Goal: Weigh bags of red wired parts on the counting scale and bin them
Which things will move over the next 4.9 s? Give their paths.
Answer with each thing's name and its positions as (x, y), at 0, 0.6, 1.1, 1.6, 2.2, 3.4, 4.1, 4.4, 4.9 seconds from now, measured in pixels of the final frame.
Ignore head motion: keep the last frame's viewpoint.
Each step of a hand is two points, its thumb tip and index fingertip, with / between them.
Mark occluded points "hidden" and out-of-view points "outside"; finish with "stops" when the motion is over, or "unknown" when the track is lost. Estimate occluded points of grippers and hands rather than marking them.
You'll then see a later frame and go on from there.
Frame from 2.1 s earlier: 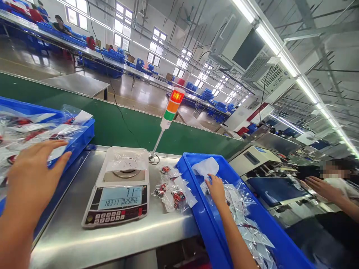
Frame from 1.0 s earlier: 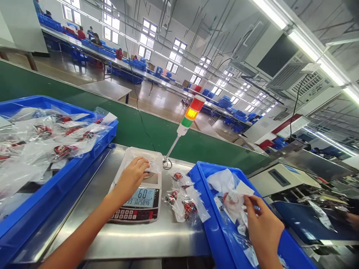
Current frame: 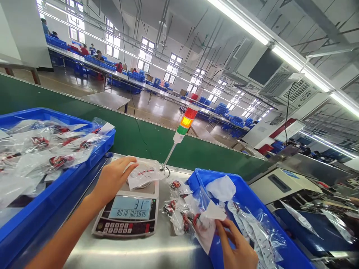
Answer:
clear bag of red wired parts: (145, 174) (146, 171) (145, 170) (106, 162) (152, 222) hidden (166, 262) (160, 254) (160, 258)
clear bag of red wired parts: (204, 219) (212, 224) (203, 218) (140, 173) stops
left hand: (137, 163)/(137, 163) (148, 177)/(149, 169) (147, 179)/(151, 177) (94, 157)/(93, 158) (150, 197)/(149, 203) (121, 221)/(122, 213) (147, 257)/(154, 241) outside/(152, 241) outside/(149, 247)
right hand: (217, 223)/(217, 221) (222, 226)/(224, 227) (212, 215)/(213, 217) (161, 170)/(155, 170) (162, 238)/(156, 229) unknown

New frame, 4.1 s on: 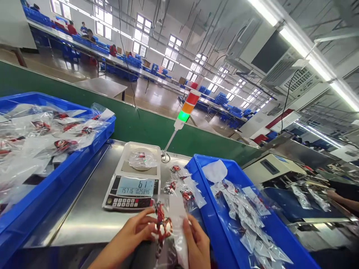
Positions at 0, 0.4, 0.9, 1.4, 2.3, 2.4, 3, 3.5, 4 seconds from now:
clear bag of red wired parts: (169, 228) (163, 223) (163, 227) (165, 229) (167, 164) (163, 158) (141, 156) (141, 156) (136, 145)
clear bag of red wired parts: (142, 158) (142, 158) (142, 158) (142, 158) (132, 135) (122, 130) hidden hidden hidden
clear bag of red wired parts: hidden hidden hidden hidden hidden hidden hidden (234, 201) (175, 144)
left hand: (155, 221)/(158, 213) (161, 238)/(157, 213) (167, 239)/(154, 217) (168, 243)/(157, 223) (121, 128)/(121, 129) (112, 123)/(110, 125) unknown
right hand: (182, 218)/(174, 213) (174, 206)/(175, 207) (177, 203)/(179, 205) (175, 204)/(179, 205) (172, 156)/(167, 159) (167, 153)/(163, 156) (230, 191)/(229, 189) (237, 195)/(232, 195) (186, 136)/(183, 140)

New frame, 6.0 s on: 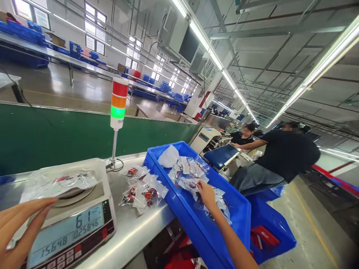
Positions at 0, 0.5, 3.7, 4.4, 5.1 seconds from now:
clear bag of red wired parts: (194, 185) (187, 173) hidden hidden hidden
clear bag of red wired parts: hidden hidden (191, 194) (151, 197) (47, 206)
right hand: (198, 184)/(197, 187) (196, 166)/(193, 167) (185, 181)/(186, 181) unknown

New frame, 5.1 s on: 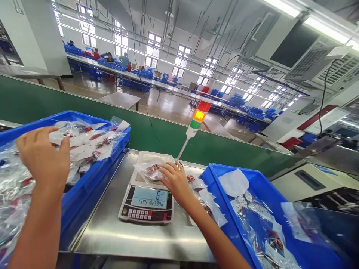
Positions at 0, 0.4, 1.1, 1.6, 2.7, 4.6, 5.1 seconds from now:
clear bag of red wired parts: (151, 171) (154, 169) (154, 169) (126, 137) hidden hidden hidden
clear bag of red wired parts: hidden (283, 268) outside (176, 148) (159, 165) stops
left hand: (72, 134)/(62, 126) (121, 165)/(124, 163) (143, 180)/(147, 168) (112, 129)/(114, 129) (156, 177)/(158, 169) unknown
right hand: (162, 174)/(159, 170) (260, 258)/(259, 250) outside (195, 149)/(190, 150) (295, 257)/(289, 258) unknown

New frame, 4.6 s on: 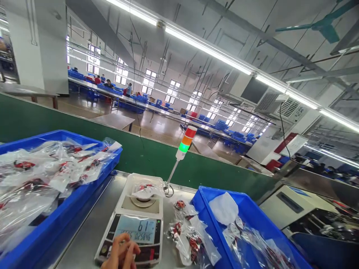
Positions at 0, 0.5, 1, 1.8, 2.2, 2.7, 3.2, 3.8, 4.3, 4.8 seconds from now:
clear bag of red wired parts: hidden hidden outside outside outside outside outside (175, 267) (198, 249) (200, 240)

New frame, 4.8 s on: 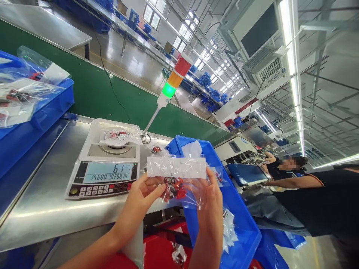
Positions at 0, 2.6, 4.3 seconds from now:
clear bag of red wired parts: (119, 137) (111, 139) hidden
clear bag of red wired parts: (176, 181) hidden (122, 138)
left hand: (169, 185)/(167, 178) (127, 135)/(131, 137) (115, 152)/(118, 146)

